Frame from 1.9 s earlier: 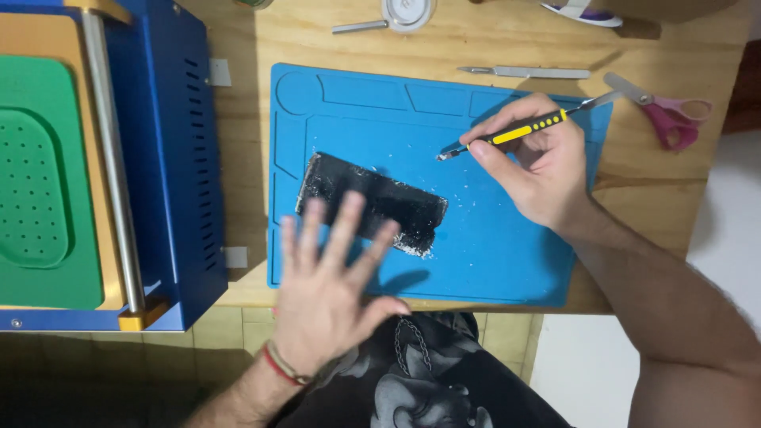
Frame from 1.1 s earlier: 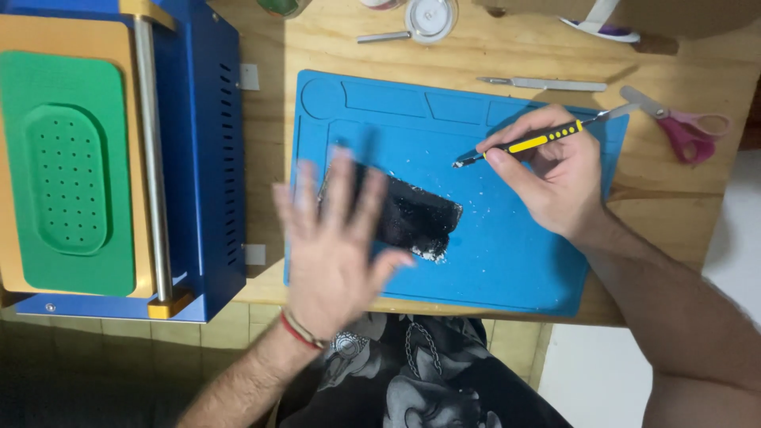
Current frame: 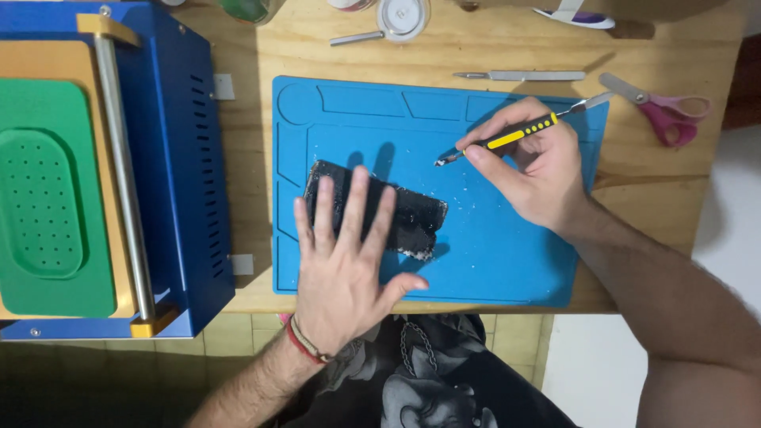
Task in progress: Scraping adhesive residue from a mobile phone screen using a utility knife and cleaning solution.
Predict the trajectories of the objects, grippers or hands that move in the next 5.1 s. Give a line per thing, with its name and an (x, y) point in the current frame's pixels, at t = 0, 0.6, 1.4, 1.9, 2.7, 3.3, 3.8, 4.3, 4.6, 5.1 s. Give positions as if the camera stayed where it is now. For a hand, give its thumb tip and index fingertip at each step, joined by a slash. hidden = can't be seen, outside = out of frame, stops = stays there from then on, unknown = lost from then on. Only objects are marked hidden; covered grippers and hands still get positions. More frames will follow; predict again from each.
yellow and black metal scraper tool: (521, 131) (520, 133) (522, 127) (523, 128) (525, 125) (526, 124) (522, 128) (493, 175) (508, 175) (482, 214)
left hand: (430, 289)/(399, 195) (460, 286)/(444, 199) (371, 287)/(373, 279) (367, 318)/(348, 296) (365, 296)/(332, 234) (377, 311)/(279, 236) (412, 310)/(371, 238) (411, 254)/(401, 186) (405, 253)/(396, 189) (406, 254)/(395, 190)
right hand: (467, 149)/(480, 135) (466, 149)/(482, 135) (476, 143)/(490, 129) (475, 145)/(489, 130) (477, 142)/(491, 129) (475, 143)/(486, 129) (473, 147)/(485, 135) (443, 208)/(444, 201) (449, 206)/(459, 197) (437, 232)/(447, 222)

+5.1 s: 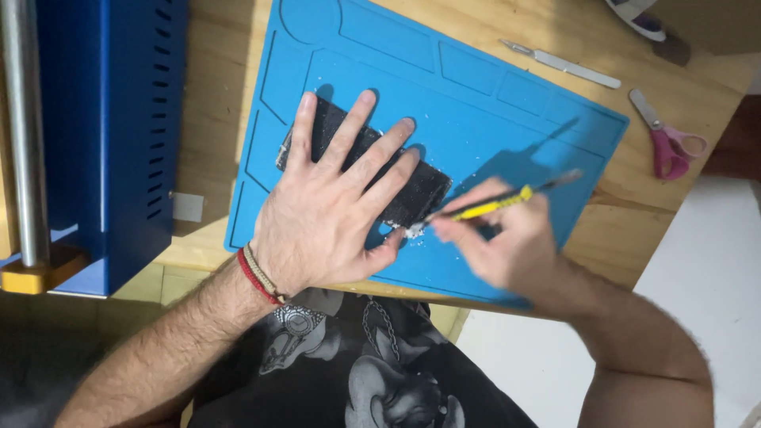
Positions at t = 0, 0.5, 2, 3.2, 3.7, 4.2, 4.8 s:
yellow and black metal scraper tool: (495, 203) (530, 178) (531, 195) (508, 209) (518, 203) (491, 210) (487, 195)
right hand: (439, 213)/(453, 204) (454, 192)/(470, 188) (453, 205)/(469, 202) (438, 218)/(449, 216) (440, 213)/(453, 207) (437, 215)/(446, 212) (435, 207)/(444, 202)

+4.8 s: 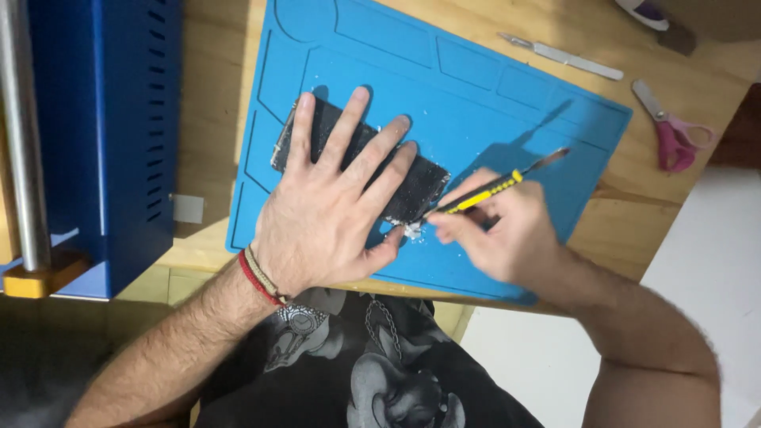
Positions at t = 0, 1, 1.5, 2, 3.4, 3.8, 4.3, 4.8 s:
yellow and black metal scraper tool: (489, 190) (544, 146) (501, 185) (486, 196) (563, 155) (576, 156) (561, 187) (543, 156)
left hand: (412, 230)/(411, 147) (412, 230)/(411, 148) (413, 231)/(411, 147) (411, 229)/(411, 146) (436, 253)/(450, 152) (473, 227)/(449, 81) (478, 240)/(471, 102) (396, 226)/(404, 139)
right hand: (437, 204)/(446, 198) (460, 172)/(470, 174) (437, 197)/(449, 192) (438, 197)/(445, 197) (504, 146)/(529, 152) (531, 148)/(555, 148) (501, 162)/(531, 168) (478, 164)/(467, 162)

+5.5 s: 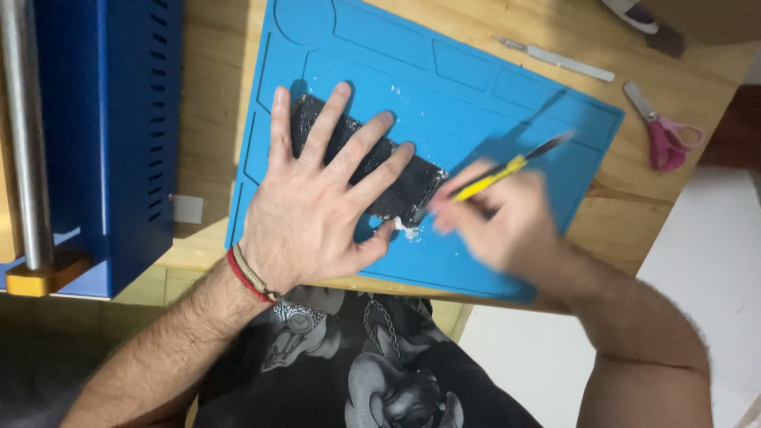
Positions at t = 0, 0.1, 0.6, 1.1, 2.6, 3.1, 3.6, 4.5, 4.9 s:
yellow and black metal scraper tool: (495, 175) (528, 148) (492, 170) (529, 133) (506, 146) (478, 182) (496, 169) (468, 195) (514, 155)
right hand: (434, 201)/(440, 194) (452, 173)/(458, 173) (430, 198)/(435, 196) (478, 153)/(479, 151) (448, 167)/(468, 168) (433, 182)/(449, 190) (443, 171)/(462, 181) (420, 198)/(438, 203) (449, 169)/(465, 171)

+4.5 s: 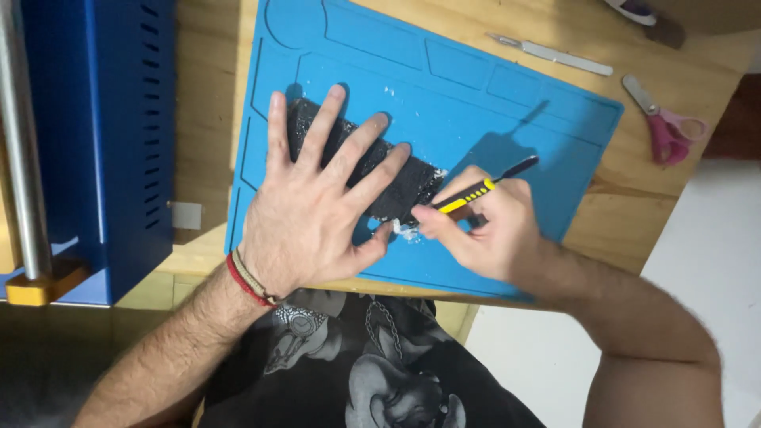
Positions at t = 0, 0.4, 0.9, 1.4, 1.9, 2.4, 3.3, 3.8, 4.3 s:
yellow and black metal scraper tool: (467, 195) (513, 154) (499, 164) (487, 181) (485, 191) (489, 188) (498, 188) (484, 190) (475, 194)
right hand: (419, 199)/(437, 204) (447, 169)/(464, 171) (441, 182)/(460, 182) (434, 191)/(456, 188) (435, 196)/(453, 196) (438, 200)/(454, 201) (441, 195)/(460, 198) (436, 201)/(455, 199) (425, 215)/(440, 209)

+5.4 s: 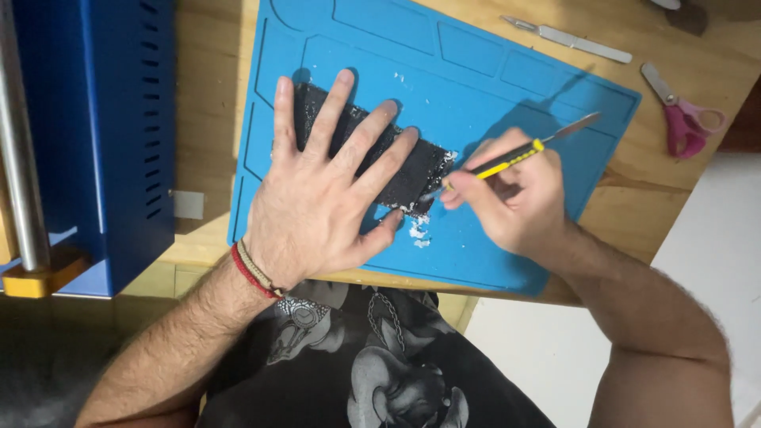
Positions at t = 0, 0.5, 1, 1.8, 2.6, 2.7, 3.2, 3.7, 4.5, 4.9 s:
yellow and black metal scraper tool: (510, 157) (504, 159) (452, 143) (446, 142) (448, 153) (490, 121) (462, 293) (456, 290) (472, 274) (463, 293)
right hand: (443, 182)/(459, 179) (441, 180)/(459, 176) (414, 190)/(426, 178) (415, 190)/(427, 181) (419, 199)/(428, 189) (443, 168)/(443, 161) (425, 267)/(429, 233) (418, 275)/(424, 232) (428, 256)/(433, 223) (427, 268)/(427, 229)

